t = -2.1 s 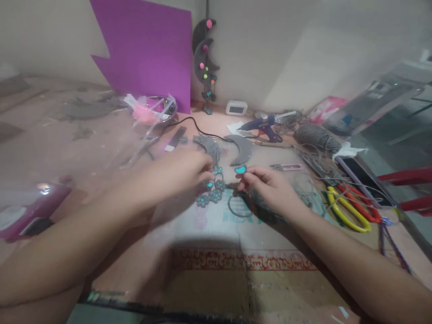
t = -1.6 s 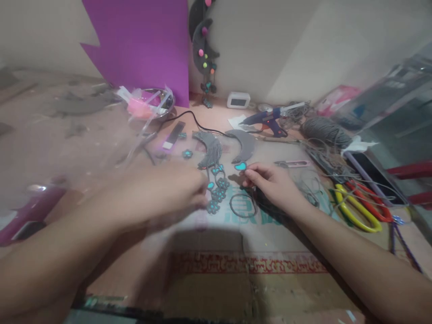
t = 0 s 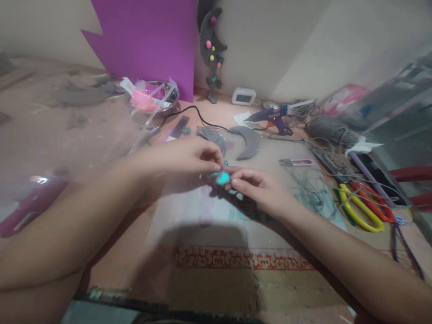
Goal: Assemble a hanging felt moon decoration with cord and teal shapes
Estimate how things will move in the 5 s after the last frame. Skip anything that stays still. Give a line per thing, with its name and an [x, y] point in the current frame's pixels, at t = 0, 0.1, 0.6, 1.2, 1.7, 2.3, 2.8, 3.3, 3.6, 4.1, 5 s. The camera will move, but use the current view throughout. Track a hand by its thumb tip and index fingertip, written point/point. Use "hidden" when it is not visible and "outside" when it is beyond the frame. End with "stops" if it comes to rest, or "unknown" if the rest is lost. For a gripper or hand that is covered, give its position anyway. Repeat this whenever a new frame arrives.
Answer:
teal heart charm: [223, 178] [215, 180] [242, 178] [259, 156] [227, 175] [219, 192] [213, 189] [215, 190] [218, 191] hidden hidden
grey cord: [244, 205] [243, 205] [253, 201] [253, 196] [252, 205] [241, 187] [221, 196] [225, 197] [226, 197] [228, 196] [300, 192]
left hand: [218, 170]/[218, 172] [219, 166]/[219, 167] [225, 173]/[225, 176] [215, 185]/[223, 192] [231, 181]/[231, 183] [215, 192]/[216, 191] [213, 190]/[209, 191] [213, 191]/[210, 191] [212, 190]/[218, 191] [223, 193]/[223, 197] [285, 158]/[280, 159]
right hand: [228, 180]/[230, 191] [222, 183]/[225, 194] [248, 178]/[251, 189] [262, 161]/[261, 172] [243, 187]/[243, 195] [252, 196]/[250, 182] [230, 201]/[229, 199] [237, 199]/[232, 201] [235, 198]/[233, 201] [234, 197]/[233, 199] [297, 161]/[290, 160]

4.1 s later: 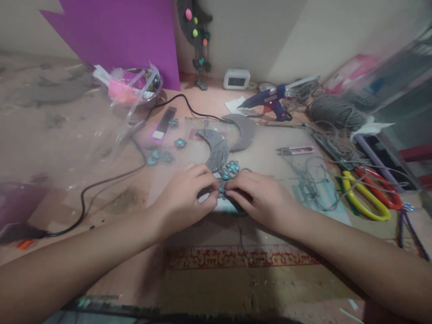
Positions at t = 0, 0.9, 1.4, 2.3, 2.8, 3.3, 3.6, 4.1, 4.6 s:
teal heart charm: hidden hidden [218, 199] [214, 197] [215, 197] [215, 198] [215, 200] [253, 160] hidden
grey cord: [222, 192] [287, 187] [269, 181] [261, 180] [262, 182] [268, 182] [267, 182] [263, 173] [273, 191]
pink thread snips: [296, 150] [289, 145] [345, 107] [285, 164] [286, 164] [321, 146] [294, 139] [331, 152] [331, 152]
left hand: [216, 190]/[217, 193] [278, 149]/[271, 151] [264, 145]/[249, 152] [260, 159]/[254, 166] [263, 161]/[255, 167] [267, 160]/[257, 165] [270, 153]/[260, 158] [277, 132]/[259, 144] [269, 115]/[258, 122]
right hand: [227, 194]/[227, 195] [298, 149]/[290, 148] [378, 123]/[336, 120] [292, 173]/[268, 185] [290, 172]/[258, 176] [318, 154]/[274, 153] [294, 143]/[286, 136] [259, 180]/[246, 179] [325, 191]/[312, 138]

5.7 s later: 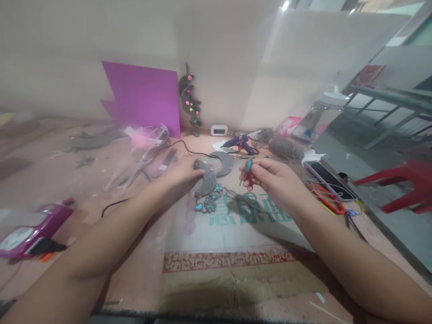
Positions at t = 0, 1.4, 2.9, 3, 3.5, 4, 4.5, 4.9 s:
teal heart charm: [249, 166] [260, 169] [237, 175] [237, 177] [248, 177] [226, 181] [220, 195] [220, 195]
grey felt moon with hanging teal flowers: [209, 176] [191, 79] hidden [200, 161] stops
pink thread snips: [259, 174] [259, 174] [259, 174] [259, 174] [259, 174] [259, 174] [259, 174] [250, 171]
left hand: [206, 173]/[205, 168] [168, 51]/[154, 53] unknown
right hand: [250, 166]/[244, 175] [258, 168]/[252, 179] [235, 177]/[241, 184] [235, 181]/[242, 187] [243, 178]/[249, 186] [224, 182]/[229, 189] [259, 160]/[257, 161] [251, 176]/[250, 173]

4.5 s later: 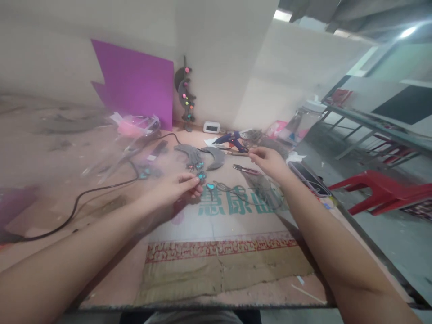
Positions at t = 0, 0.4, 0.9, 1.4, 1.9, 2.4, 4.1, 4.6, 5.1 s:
blue hot glue gun: [230, 140] [230, 140] [230, 140] [230, 140] [230, 140] [230, 140] [246, 131] [251, 138] [222, 130]
left hand: [202, 179]/[200, 188] [202, 180]/[197, 182] [203, 182]/[197, 182] [204, 180]/[205, 178] [205, 182]/[203, 184] [204, 178]/[203, 185] [202, 177]/[200, 179] stops
right hand: [248, 155]/[247, 157] [240, 171]/[239, 169] [225, 166]/[223, 162] [209, 181]/[210, 181] [212, 176]/[211, 182] [209, 178]/[212, 184] [243, 138]/[245, 139] [242, 147]/[241, 148] [220, 135]/[222, 133]

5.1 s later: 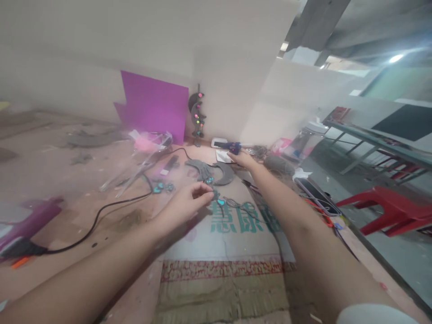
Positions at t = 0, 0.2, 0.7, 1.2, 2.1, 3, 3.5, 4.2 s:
blue hot glue gun: [231, 147] [245, 143] [257, 195] [250, 203] [250, 204] [249, 203] [249, 203] hidden
right hand: [228, 151]/[230, 149] [237, 150]/[236, 151] [250, 199]/[247, 206] [243, 208]/[245, 216] [242, 209]/[247, 212] stops

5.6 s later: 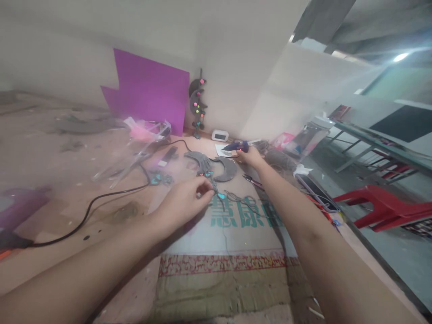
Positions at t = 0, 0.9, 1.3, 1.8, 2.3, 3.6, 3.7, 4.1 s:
teal heart charm: [221, 196] [221, 196] [221, 196] [233, 194] [236, 187] [225, 195] stops
left hand: [211, 194]/[213, 197] [210, 190]/[210, 192] [213, 193]/[212, 194] [215, 197]/[215, 198] [215, 196]/[214, 196] [222, 205]/[220, 207] stops
right hand: [237, 149]/[240, 148] [229, 190]/[226, 187] [223, 204]/[222, 206] [230, 191]/[232, 189] [237, 186]/[236, 180] [229, 195]/[228, 197] stops

